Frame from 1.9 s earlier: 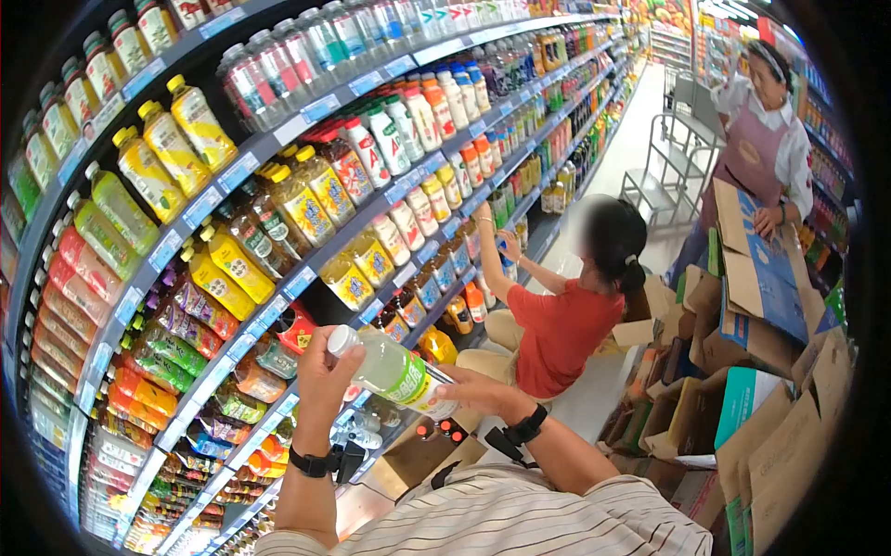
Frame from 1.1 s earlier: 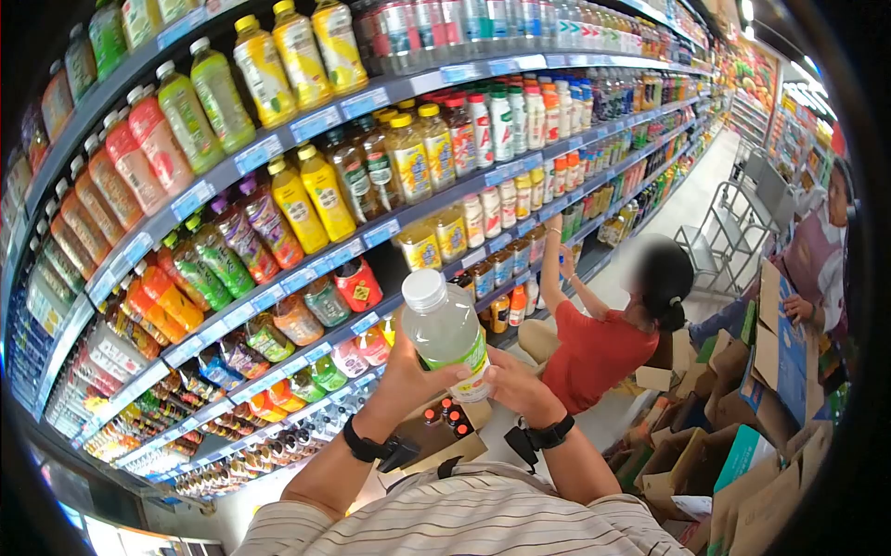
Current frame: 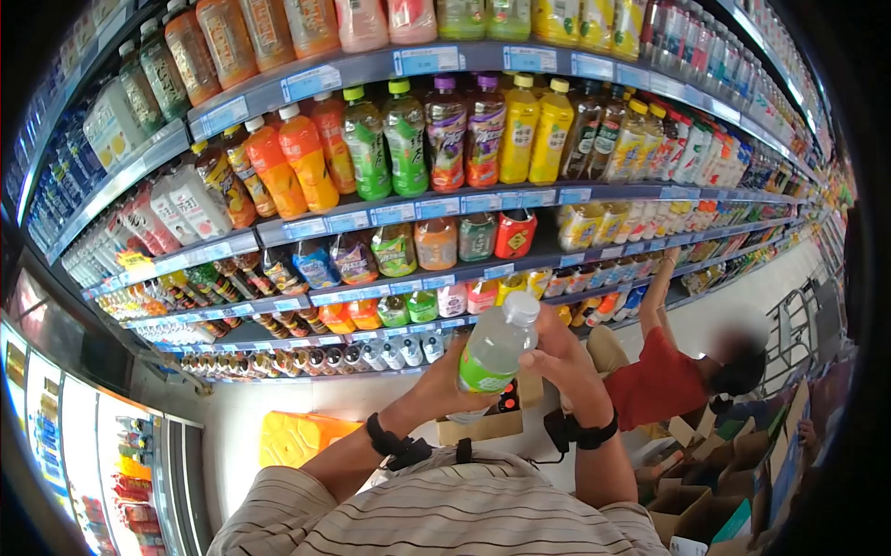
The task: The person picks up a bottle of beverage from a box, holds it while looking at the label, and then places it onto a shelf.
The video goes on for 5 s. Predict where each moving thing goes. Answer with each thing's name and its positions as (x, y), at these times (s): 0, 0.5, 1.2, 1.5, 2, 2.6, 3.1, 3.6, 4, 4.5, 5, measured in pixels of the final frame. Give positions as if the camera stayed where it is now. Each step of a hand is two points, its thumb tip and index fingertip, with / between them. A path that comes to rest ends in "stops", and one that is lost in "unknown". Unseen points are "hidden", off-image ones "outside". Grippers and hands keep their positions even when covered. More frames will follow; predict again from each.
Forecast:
clear drink bottle with green label and white cap: (491, 359) (519, 359) (566, 373) (560, 374) (570, 385) (604, 388) (632, 395) (655, 410) (657, 412) (669, 405) (677, 411)
left hand: (496, 399)/(483, 331) (514, 387)/(508, 344) (553, 400)/(558, 370) (542, 399)/(549, 375) (546, 419)/(559, 385) (563, 438)/(577, 395) (598, 448)/(604, 410) (624, 455)/(624, 420) (619, 452)/(620, 418) (632, 450)/(632, 422) (630, 457)/(631, 413)
right hand: (522, 353)/(517, 307) (547, 326)/(538, 307) (615, 341)/(594, 331) (613, 346)/(588, 334) (600, 368)/(601, 339) (634, 378)/(638, 346) (665, 390)/(655, 356) (687, 404)/(678, 376) (697, 410)/(688, 378) (684, 430)/(691, 383) (693, 444)/(704, 398)

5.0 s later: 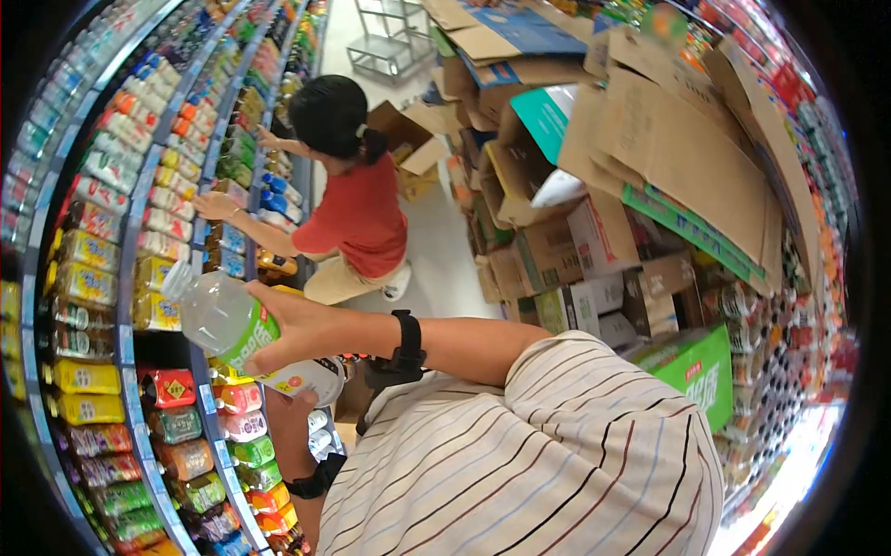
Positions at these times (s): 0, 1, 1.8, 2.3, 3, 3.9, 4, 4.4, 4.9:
clear drink bottle with green label and white cap: (253, 338) (581, 490) outside outside outside (427, 531) (413, 529) (363, 531) (313, 490)
green drink carton with lid flap: (692, 378) (692, 378) (644, 449) (655, 439) (661, 417) stops
left hand: (311, 391)/(283, 355) (476, 445)/(501, 398) (617, 451)/(623, 433) (621, 457)/(625, 433) (544, 478)/(578, 448) (445, 546)/(426, 495) (435, 545)/(419, 493) (389, 550)/(378, 506) (334, 520)/(334, 487)
right hand: (256, 371)/(230, 309) (546, 508)/(623, 461) outside outside outside/(633, 555) outside/(426, 519) outside/(407, 522) (359, 552)/(346, 509) (340, 513)/(328, 482)

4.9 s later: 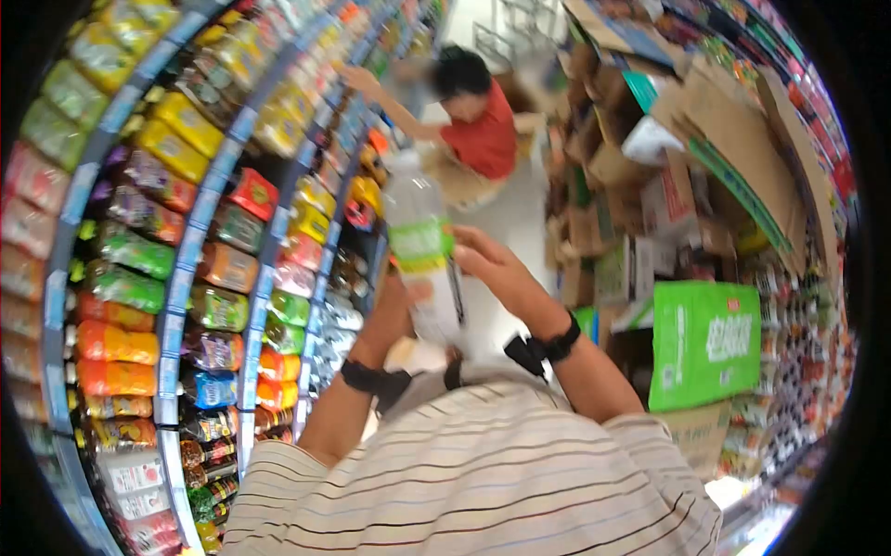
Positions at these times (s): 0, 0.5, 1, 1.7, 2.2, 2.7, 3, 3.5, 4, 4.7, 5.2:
clear drink bottle with green label and white cap: (422, 247) (397, 254) (401, 262) (377, 283) (398, 268) (425, 249) (427, 253) (410, 266) (407, 267) (405, 261) (430, 235)
left hand: (430, 287)/(438, 261) (404, 283)/(412, 266) (410, 302)/(404, 278) (411, 327)/(389, 281) (437, 310)/(407, 272) (462, 304)/(433, 262) (462, 311)/(431, 267) (452, 312)/(420, 271) (451, 324)/(431, 291) (448, 321)/(436, 292) (457, 300)/(443, 261)
right hand: (457, 257)/(446, 239) (534, 295)/(525, 291) (509, 286)/(502, 278) (378, 306)/(363, 257) (405, 288)/(384, 240) (435, 268)/(405, 213) (434, 273)/(405, 221) (421, 292)/(394, 227) (424, 294)/(401, 233) (419, 289)/(399, 229) (431, 253)/(419, 197)

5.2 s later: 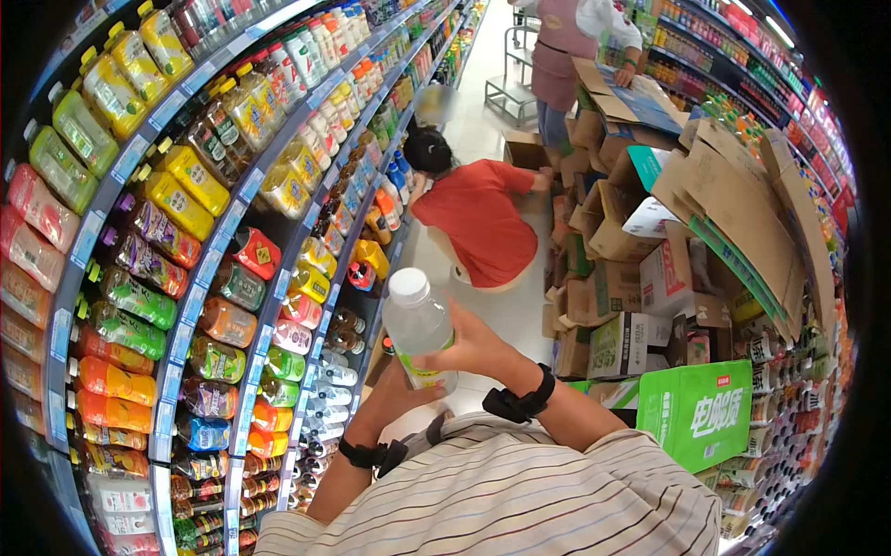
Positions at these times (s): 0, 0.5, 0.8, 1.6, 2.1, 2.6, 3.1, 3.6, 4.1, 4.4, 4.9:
clear drink bottle with green label and white cap: (420, 334) (450, 320) (444, 328) (408, 358) (417, 355) (500, 340) (575, 420) (610, 437) hidden hidden hidden
left hand: (443, 392)/(433, 352) (422, 363)/(412, 318) (440, 382)/(432, 329) (403, 396)/(412, 368) (413, 399)/(421, 369) (461, 384)/(470, 339) (576, 439)/(596, 421) (609, 444)/(622, 432) (634, 443)/(643, 432) (633, 440)/(639, 434) (613, 457)/(622, 449)
right hand: (417, 362)/(411, 300) (438, 341)/(445, 284) (429, 347)/(436, 297) (428, 322)/(422, 307) (433, 326)/(430, 306) (468, 377)/(523, 300) (560, 427)/(612, 415) (596, 440)/(635, 444) (623, 426)/(631, 426) (609, 434)/(617, 433) (621, 432)/(628, 436)

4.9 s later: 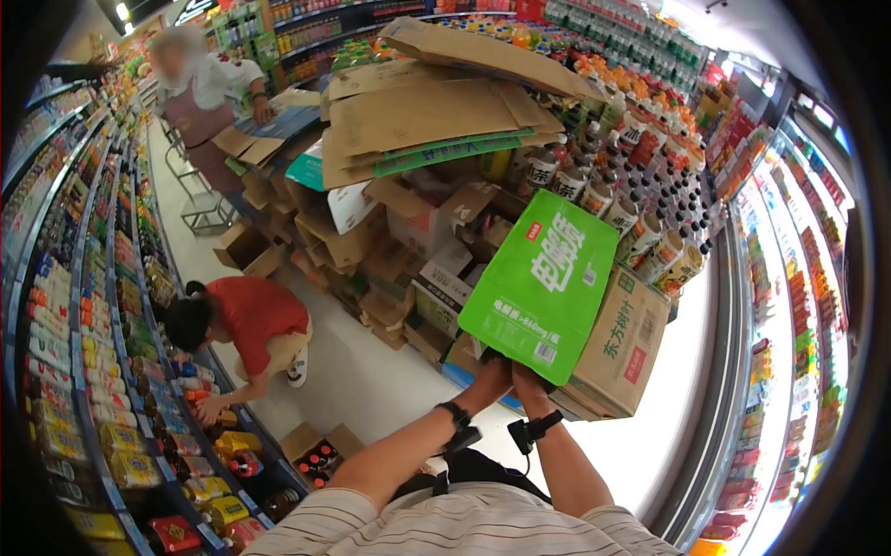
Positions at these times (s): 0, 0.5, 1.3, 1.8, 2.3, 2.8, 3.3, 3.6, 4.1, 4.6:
left hand: (524, 376)/(524, 362) (328, 435)/(296, 403) (315, 431)/(303, 424) (291, 425)/(279, 420) (291, 430)/(288, 438) (253, 370)/(235, 365) (243, 376)/(240, 384) (242, 357)/(240, 367) (243, 334)/(241, 342) (227, 327)/(226, 337)
right hand: (509, 352)/(519, 346) (367, 407)/(363, 359) (271, 328)/(270, 318) (290, 310)/(288, 307) (266, 263)/(269, 268) (198, 231)/(187, 172) (193, 265)/(197, 261) (196, 250)/(186, 234) (197, 241)/(189, 227) (222, 245)/(222, 232)

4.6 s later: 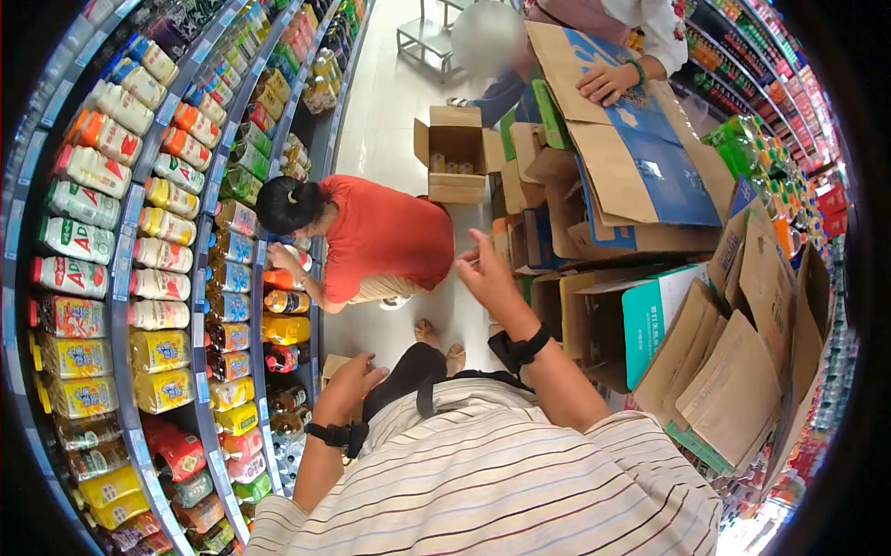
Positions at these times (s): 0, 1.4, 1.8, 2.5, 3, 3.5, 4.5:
left hand: (386, 372)/(372, 358) (358, 287)/(350, 281) (353, 294)/(342, 287) (365, 225)/(352, 220) (367, 194)/(354, 197) (348, 221)/(338, 226) (380, 144)/(379, 157)
right hand: (459, 264)/(471, 233) (462, 114)/(465, 125) (489, 124)/(488, 123) (456, 97)/(457, 95) (452, 98)/(451, 97) (451, 67)/(451, 68) (464, 52)/(466, 55)

